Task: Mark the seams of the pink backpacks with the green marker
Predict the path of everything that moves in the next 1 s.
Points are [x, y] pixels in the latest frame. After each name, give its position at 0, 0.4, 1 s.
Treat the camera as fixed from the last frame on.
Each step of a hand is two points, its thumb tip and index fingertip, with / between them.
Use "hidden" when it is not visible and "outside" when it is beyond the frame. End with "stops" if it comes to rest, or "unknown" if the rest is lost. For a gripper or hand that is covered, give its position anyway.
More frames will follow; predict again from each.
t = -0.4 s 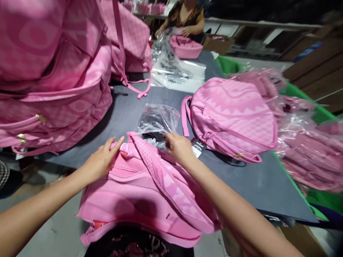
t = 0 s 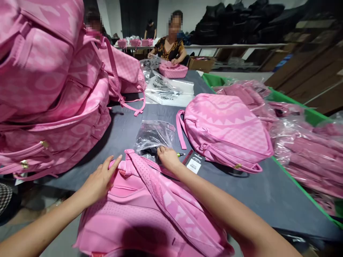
green marker: [180, 155] [173, 164] [148, 193]
pink backpack: [150, 211] [148, 216] [128, 237]
left hand: [107, 180]/[120, 158] [108, 182]/[119, 158] [118, 185]/[119, 189]
right hand: [162, 153]/[160, 152] [164, 158]/[160, 158] [136, 187]/[131, 188]

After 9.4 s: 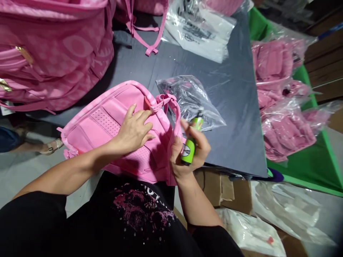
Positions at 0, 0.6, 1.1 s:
green marker: [192, 139] [180, 131] [177, 126]
right hand: [174, 139]/[186, 127] [172, 126]/[170, 129] [167, 122]/[166, 126]

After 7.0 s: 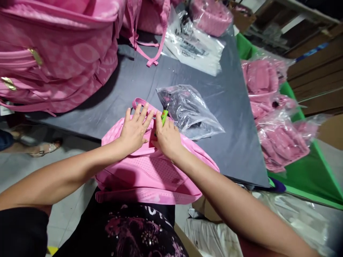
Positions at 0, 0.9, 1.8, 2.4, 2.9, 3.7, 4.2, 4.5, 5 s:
green marker: [163, 119] [164, 120] [168, 146] [162, 146] [156, 150] [157, 150] [158, 151] [156, 151] [144, 147]
pink backpack: [153, 163] [160, 161] [160, 161] [154, 158] [151, 156] [130, 140] [153, 157] [168, 167] [165, 160]
left hand: [146, 139]/[153, 111] [140, 137]/[153, 114] [144, 135]/[155, 113] [143, 134]/[155, 113] [141, 131]/[155, 113] [145, 133]/[154, 110] [128, 141]/[146, 114] stops
right hand: [157, 137]/[158, 112] [155, 138]/[159, 112] [164, 147]/[159, 147] [153, 145]/[149, 142] [149, 148]/[147, 142] unknown

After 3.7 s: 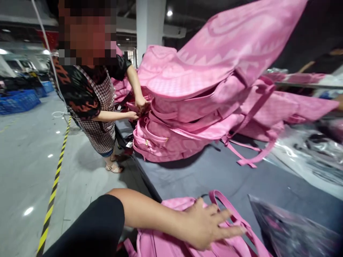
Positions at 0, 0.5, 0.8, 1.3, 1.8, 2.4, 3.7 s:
green marker: outside outside outside outside outside outside [197, 253]
pink backpack: [193, 232] outside outside outside outside outside outside
left hand: [217, 243]/[243, 226] [191, 231]/[229, 222] [189, 231]/[226, 221] [190, 229]/[226, 220] [183, 220]/[218, 210] [185, 220]/[219, 211] [186, 218]/[218, 210]

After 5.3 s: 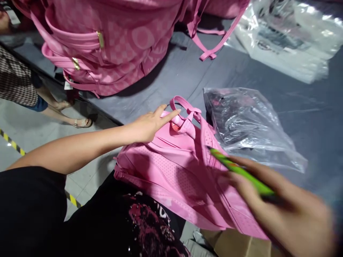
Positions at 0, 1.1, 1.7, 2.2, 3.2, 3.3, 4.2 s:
green marker: hidden [165, 148] outside [299, 181] [226, 166] [212, 163] [246, 168]
pink backpack: [185, 171] [179, 168] [183, 167] [191, 171] [177, 175] [174, 169] [180, 175]
left hand: [151, 130]/[179, 111] [153, 132]/[178, 111] [153, 132]/[177, 110] [155, 132]/[177, 110] [150, 153]/[145, 119] [149, 154]/[146, 119] [148, 144]/[146, 130]

